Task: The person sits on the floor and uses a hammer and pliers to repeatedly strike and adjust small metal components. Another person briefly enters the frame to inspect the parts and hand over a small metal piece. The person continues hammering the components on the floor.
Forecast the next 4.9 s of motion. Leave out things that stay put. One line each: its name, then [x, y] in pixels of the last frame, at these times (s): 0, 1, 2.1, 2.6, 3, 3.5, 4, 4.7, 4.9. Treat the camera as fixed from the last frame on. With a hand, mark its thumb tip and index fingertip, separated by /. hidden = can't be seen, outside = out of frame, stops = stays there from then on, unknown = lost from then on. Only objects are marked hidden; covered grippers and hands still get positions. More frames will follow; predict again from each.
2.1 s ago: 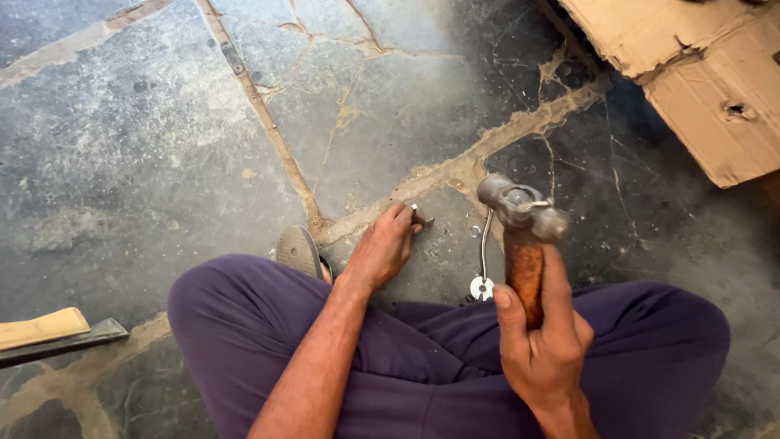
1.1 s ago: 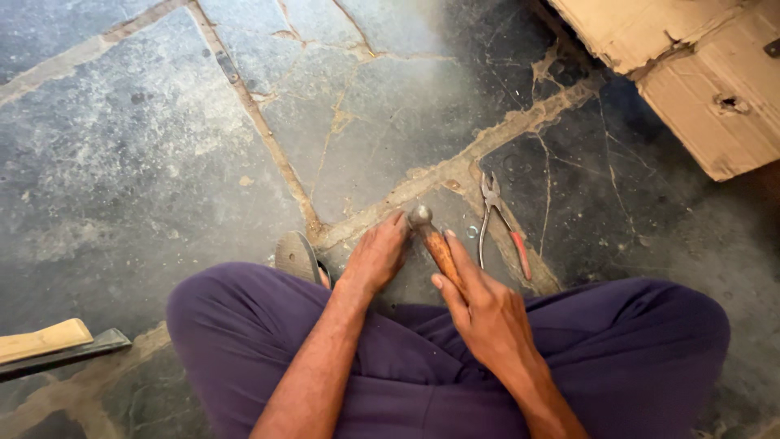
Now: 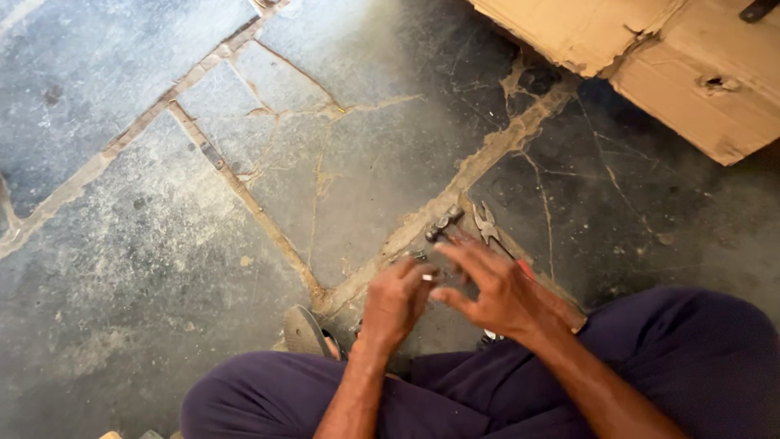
square-flanged metal lock housing: [418, 259] [419, 260] [439, 252] [435, 261] [433, 263] [433, 262] [429, 268] [438, 270] [437, 268]
thin metal punch: [428, 278] [450, 264] [472, 258] [457, 249] [449, 270] [447, 271] [439, 277] [434, 265] [433, 264]
left hand: [430, 283]/[432, 268] [411, 266]/[400, 260] [438, 262]/[425, 250] [429, 276]/[422, 258] [421, 274]/[421, 257] [421, 277]/[421, 257] [423, 281]/[424, 262] [429, 277]/[426, 269] [429, 276]/[425, 267]
right hand: [439, 286]/[441, 251] [449, 271]/[453, 263] [451, 266]/[456, 260] [460, 258]/[458, 248] [453, 270]/[456, 261] [445, 276]/[447, 266] [440, 284]/[440, 272] [461, 267]/[466, 239] [477, 273]/[482, 236]

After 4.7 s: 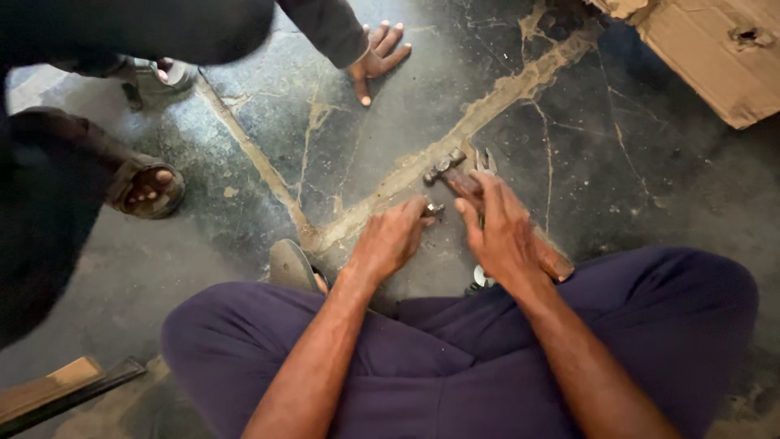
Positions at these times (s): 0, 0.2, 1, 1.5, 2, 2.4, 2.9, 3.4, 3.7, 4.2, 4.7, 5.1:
ball-peen hammer with wooden handle: [502, 219] [502, 219] [466, 226] [477, 233] [469, 238] [546, 231] [520, 169] [516, 173] [466, 221] [469, 234] [490, 239] [578, 275]
right hand: [458, 211]/[467, 182] [471, 220]/[481, 183] [483, 255]/[492, 208] [493, 255]/[498, 210] [489, 258]/[501, 204] [545, 265]/[564, 209] [518, 185]/[531, 153] [514, 195]/[529, 154] [473, 255]/[480, 205] [475, 261]/[484, 205] [492, 265]/[507, 219] [535, 285]/[544, 260]

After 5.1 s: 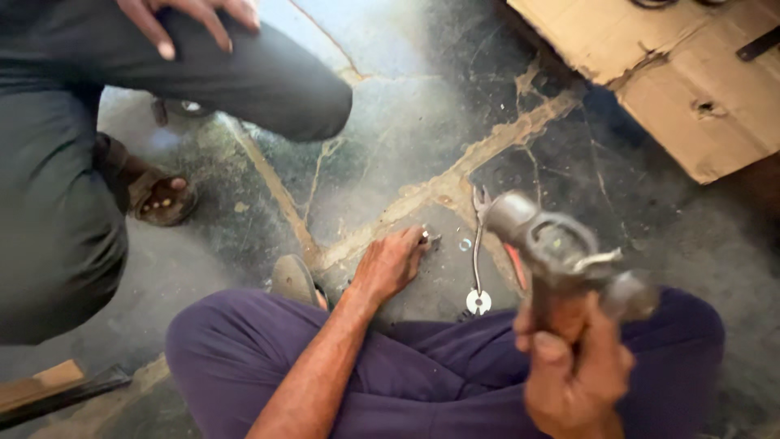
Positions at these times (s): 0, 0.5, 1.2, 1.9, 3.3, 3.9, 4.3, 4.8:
ball-peen hammer with wooden handle: [563, 299] [495, 226] [533, 211] [516, 210] stops
square-flanged metal lock housing: [430, 241] [424, 238] [417, 238] hidden [428, 232] [424, 246] [415, 229] [426, 235]
thin metal punch: [425, 235] [412, 230] [473, 270] [463, 292] stops
left hand: [423, 247]/[418, 241] [418, 241]/[416, 234] [452, 289]/[442, 272] [423, 268]/[435, 236] [436, 227]/[439, 206] [429, 229]/[422, 212] [401, 229]/[420, 208] [415, 242]/[428, 213]
right hand: [525, 309]/[533, 286] [497, 246]/[508, 210] [499, 221]/[515, 202] [496, 219]/[512, 194] [416, 216]/[419, 214] [437, 218]/[444, 209] [450, 229]/[451, 210] [447, 241]/[447, 232]

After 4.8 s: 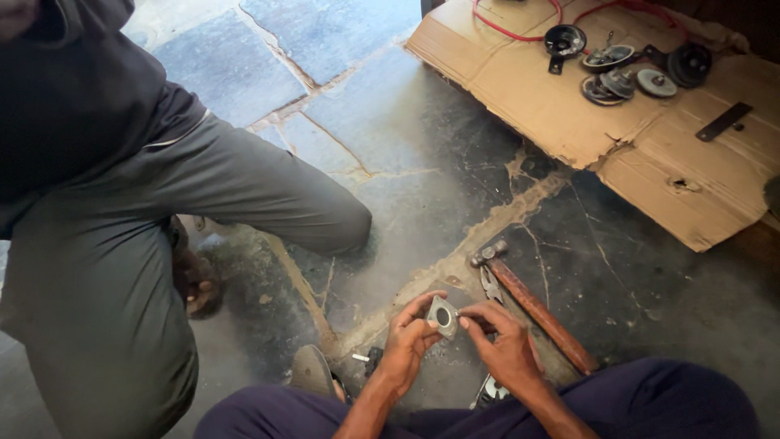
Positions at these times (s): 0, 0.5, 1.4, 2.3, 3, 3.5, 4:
pliers with one red grip: [492, 291] [492, 291] [492, 291] [492, 291] [521, 288] [541, 286] [493, 286]
square-flanged metal lock housing: [442, 317] [451, 323] [438, 325] [425, 293] [391, 308] [405, 305] [413, 301]
left hand: [432, 325]/[442, 296] [447, 339]/[456, 304] [448, 343]/[440, 316] [430, 300]/[424, 272] [401, 287]/[402, 281] [420, 298]/[415, 290] [421, 298]/[423, 286]
right hand: [463, 322]/[463, 313] [464, 319]/[469, 316] [468, 318]/[469, 315] [475, 315]/[482, 252] [477, 263]/[495, 224] [553, 271]/[546, 249] [476, 322]/[480, 291]

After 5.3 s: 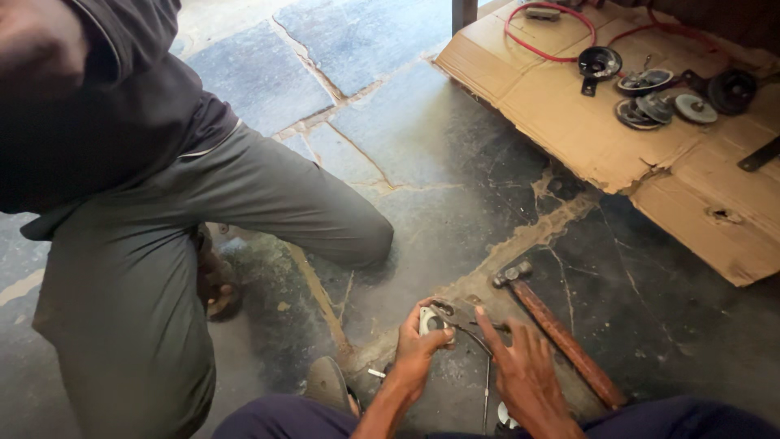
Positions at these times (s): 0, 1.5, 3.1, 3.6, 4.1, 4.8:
pliers with one red grip: [475, 330] [487, 331] [500, 340] stops
square-flanged metal lock housing: [433, 324] [423, 317] hidden hidden [432, 364] hidden
left hand: [450, 330]/[444, 301] [445, 326]/[435, 299] [352, 269]/[347, 231] [455, 374]/[445, 317] [385, 310]/[386, 298] [301, 308]/[343, 298]
right hand: [504, 360]/[479, 307] [500, 354]/[498, 320] unknown

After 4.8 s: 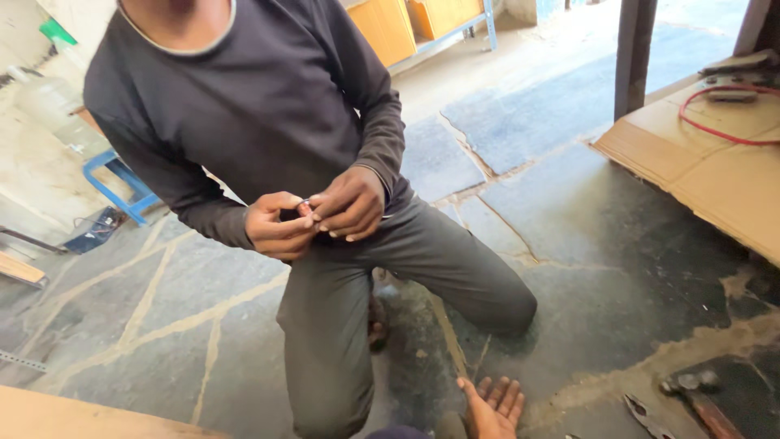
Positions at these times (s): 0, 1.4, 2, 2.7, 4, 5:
left hand: [449, 360]/[487, 361] [583, 433]/[574, 427] outside outside outside outside
right hand: [470, 345]/[490, 359] outside outside outside outside outside

